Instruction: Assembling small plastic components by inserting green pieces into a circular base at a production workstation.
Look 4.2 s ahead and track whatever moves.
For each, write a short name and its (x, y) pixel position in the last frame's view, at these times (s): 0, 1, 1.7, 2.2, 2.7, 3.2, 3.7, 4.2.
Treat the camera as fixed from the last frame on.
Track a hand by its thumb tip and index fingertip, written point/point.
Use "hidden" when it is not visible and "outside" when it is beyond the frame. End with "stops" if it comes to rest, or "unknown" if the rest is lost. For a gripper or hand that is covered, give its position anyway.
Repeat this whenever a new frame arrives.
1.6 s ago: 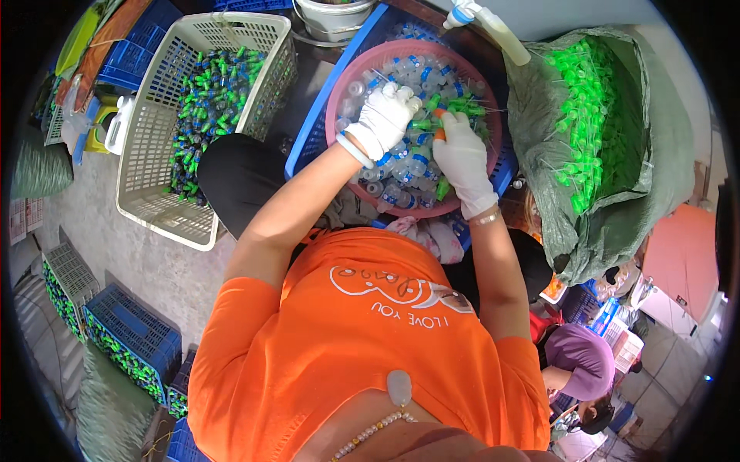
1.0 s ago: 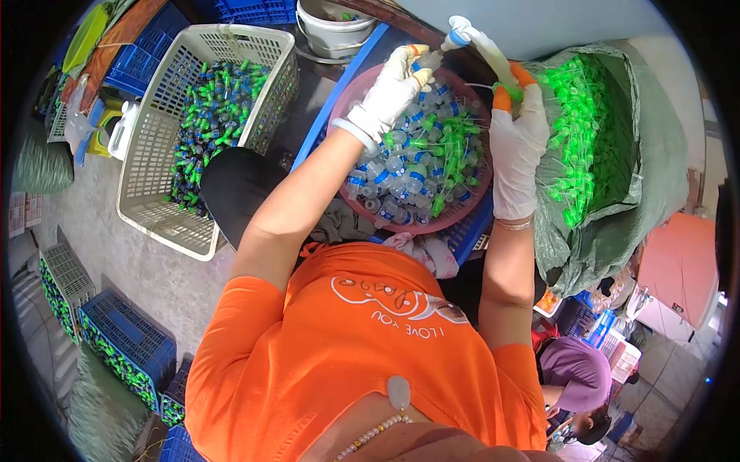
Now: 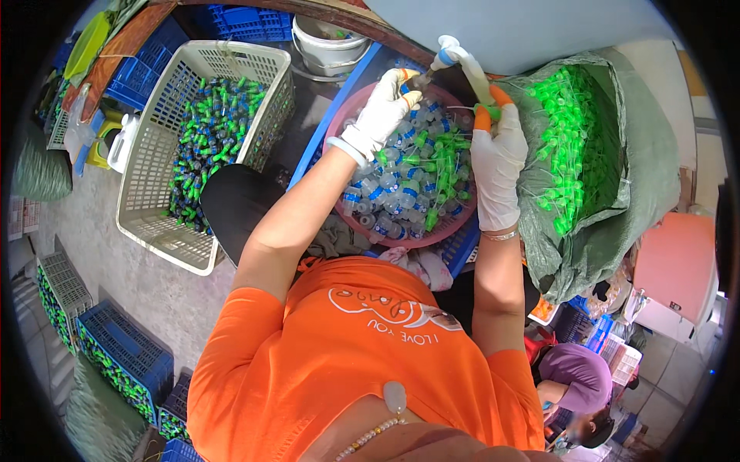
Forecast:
small clear bottle with blue label: (417, 82) (406, 195) (297, 147) hidden hidden hidden hidden hidden
green cap with thin stem: (489, 112) (425, 198) (327, 147) hidden hidden hidden hidden hidden
left hand: (421, 96)/(421, 78) (411, 205)/(420, 186) (328, 182)/(320, 151) (367, 207)/(367, 186) (350, 196)/(359, 176) (352, 196)/(357, 176) (356, 190)/(362, 170) (383, 165)/(389, 152)
right hand: (480, 112)/(490, 90) (425, 195)/(426, 190) (404, 227)/(403, 206) (387, 246)/(386, 232) (377, 240)/(373, 229) (378, 237)/(375, 226) (382, 204)/(384, 184) (461, 159)/(464, 146)

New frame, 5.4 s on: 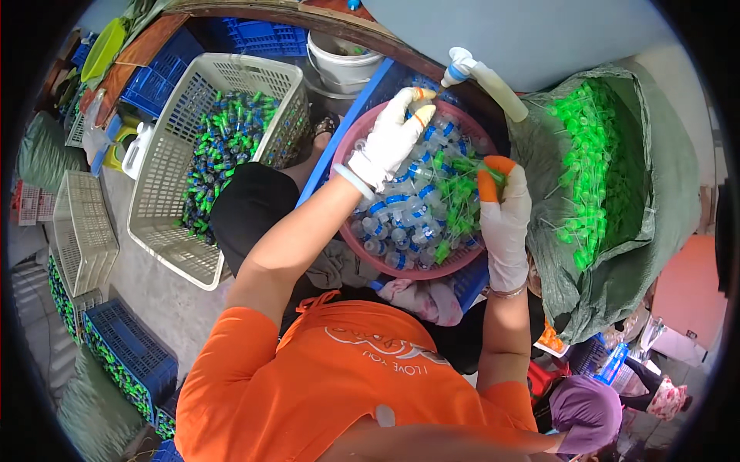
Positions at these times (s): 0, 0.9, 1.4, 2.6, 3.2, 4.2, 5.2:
small clear bottle with blue label: (421, 104) (430, 98) (425, 103) (384, 178) (372, 190) (330, 120) (311, 169)
green cap with thin stem: (495, 177) (501, 128) (511, 140) hidden hidden (346, 100) (325, 152)
left hand: (432, 112)/(431, 98) (436, 113)/(436, 86) (429, 120)/(432, 93) (390, 191)/(385, 164) (370, 192)/(374, 162) (334, 114)/(340, 115) (324, 174)/(318, 153)
right hand: (479, 176)/(485, 163) (499, 131)/(501, 113) (499, 137)/(509, 109) (401, 202)/(414, 189) (393, 213)/(399, 204) (423, 353)/(419, 353) (566, 164)/(561, 159)

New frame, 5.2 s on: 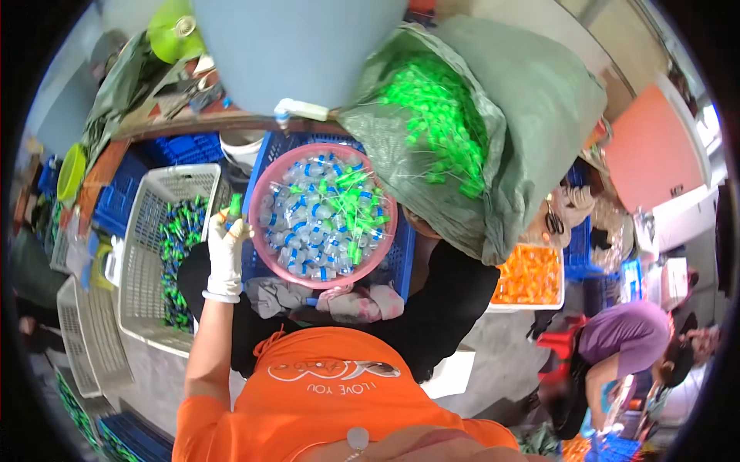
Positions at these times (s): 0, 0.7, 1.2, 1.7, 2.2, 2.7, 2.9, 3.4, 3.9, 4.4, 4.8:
small clear bottle with blue label: (230, 219) (233, 228) (258, 230) (315, 255) (312, 260) hidden hidden hidden hidden hidden hidden
green cap with thin stem: (236, 204) (237, 211) (262, 216) (332, 252) (331, 257) hidden hidden hidden hidden hidden hidden
small clear bottle with blue label: hidden hidden hidden hidden hidden hidden hidden (292, 141) (293, 141) (294, 142) (301, 176)
green cap with thin stem: hidden hidden hidden hidden hidden hidden (350, 200) (340, 134) (339, 135) (337, 134) (330, 161)
left hand: (238, 219)/(232, 208) (239, 227)/(236, 210) (264, 233)/(263, 217) (320, 264)/(323, 243) (319, 274)/(318, 255) (271, 217)/(280, 195) (292, 216)/(301, 198) (297, 148)/(295, 132) (297, 147)/(295, 132) (297, 151)/(296, 135) (303, 188)/(306, 168)
right hand: (421, 130)/(412, 127) (442, 293)/(438, 293) (464, 342)/(465, 342) (356, 269)/(353, 247) (319, 265)/(326, 254) (354, 223)/(353, 206) (350, 212)/(346, 199) (334, 137)/(339, 124) (335, 136)/(334, 121) (334, 133)/(333, 115) (325, 164)/(324, 150)

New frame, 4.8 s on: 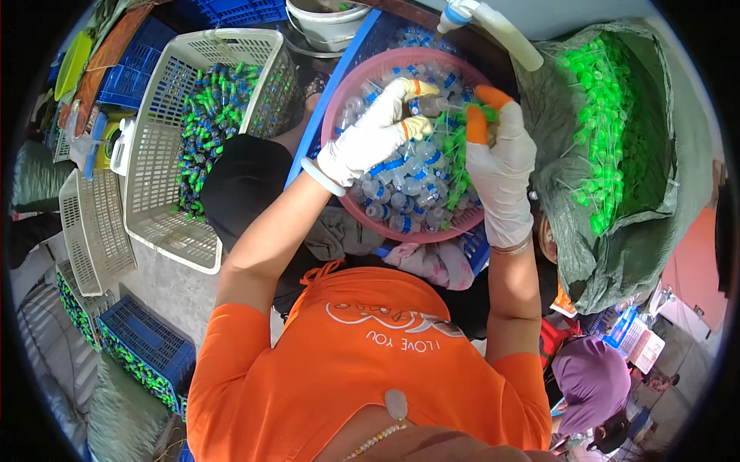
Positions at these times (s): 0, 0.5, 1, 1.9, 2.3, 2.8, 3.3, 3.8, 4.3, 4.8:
small clear bottle with blue label: (425, 106) (431, 155) (420, 184) hidden hidden hidden hidden hidden hidden hidden
green cap with thin stem: (482, 113) (460, 160) (440, 187) hidden hidden hidden hidden hidden hidden hidden
small clear bottle with blue label: hidden hidden hidden hidden (391, 83) (397, 77) (396, 73) (420, 51) (426, 48) (426, 50)
green cap with thin stem: hidden hidden hidden hidden hidden hidden (443, 115) (508, 104) (513, 81) (514, 83)
left hand: (425, 125)/(434, 98) (436, 176)/(444, 149) (423, 200)/(431, 172) (389, 132)/(403, 110) (392, 100)/(396, 68) (399, 91)/(403, 62) (400, 90)/(402, 59) (420, 69)/(422, 41) (434, 61)/(431, 36) (432, 65)/(432, 41)
right hand: (472, 111)/(479, 94) (450, 161)/(455, 154) (431, 192)/(432, 182) (430, 125)/(438, 108) (439, 124)/(443, 103) (438, 126)/(434, 109) (444, 128)/(442, 109) (483, 101)/(493, 75) (498, 80)/(508, 58) (496, 82)/(506, 62)

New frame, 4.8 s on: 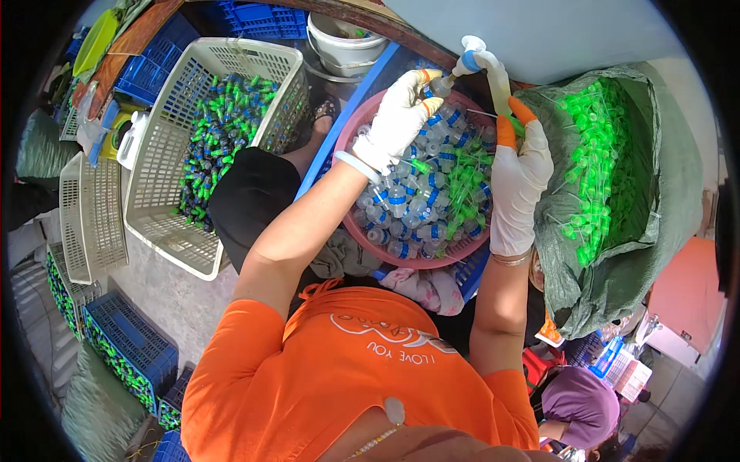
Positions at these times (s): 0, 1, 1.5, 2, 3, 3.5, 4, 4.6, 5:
small clear bottle with blue label: (438, 87) (471, 164) (449, 166) (441, 171) hidden hidden hidden hidden hidden
green cap with thin stem: (515, 124) (490, 163) (470, 173) (459, 176) hidden hidden hidden hidden hidden
green cap with thin stem: hidden hidden hidden hidden hidden (468, 189) (480, 187) (417, 257) outside
left hand: (442, 102)/(444, 79) (465, 181)/(471, 158) (448, 186)/(451, 162) (432, 198)/(439, 173) (384, 209)/(384, 186) (374, 210)/(377, 191) (414, 231)/(420, 210) (417, 261)/(431, 235) (389, 242)/(393, 231)
right hand: (499, 122)/(510, 104) (480, 154)/(481, 153) (473, 177)/(472, 161) (454, 168)/(454, 151) (452, 191)/(456, 178) (464, 203)/(461, 188) (478, 204)/(487, 173) (419, 252)/(415, 240) outside

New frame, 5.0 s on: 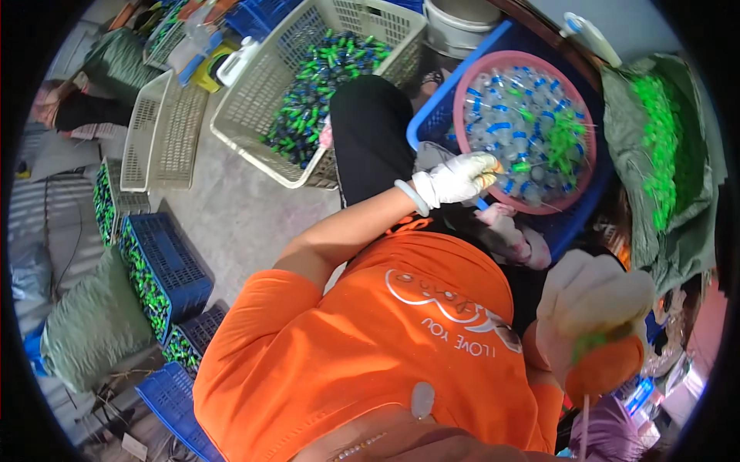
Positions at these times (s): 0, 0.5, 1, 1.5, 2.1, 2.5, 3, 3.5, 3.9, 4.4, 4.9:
small clear bottle with blue label: hidden hidden hidden hidden (532, 57) (543, 52) (543, 52) (535, 55) (546, 100) (544, 125) (523, 142)
green cap with thin stem: (599, 342) (590, 356) (628, 338) (712, 318) (573, 128) (607, 86) (601, 81) (609, 80) (577, 98) (563, 135) (540, 149)
left hand: (492, 177)/(497, 168) (485, 174)/(490, 167) (476, 135)/(484, 123) (466, 112)/(480, 94) (534, 70)/(536, 52) (547, 63)/(546, 46) (544, 63)/(545, 47) (537, 68)/(539, 52) (545, 112)/(553, 93) (545, 140)/(549, 123) (524, 153)/(530, 137)
right hand: (548, 421)/(571, 347) (504, 453)/(517, 410) (583, 412)/(578, 377) unknown

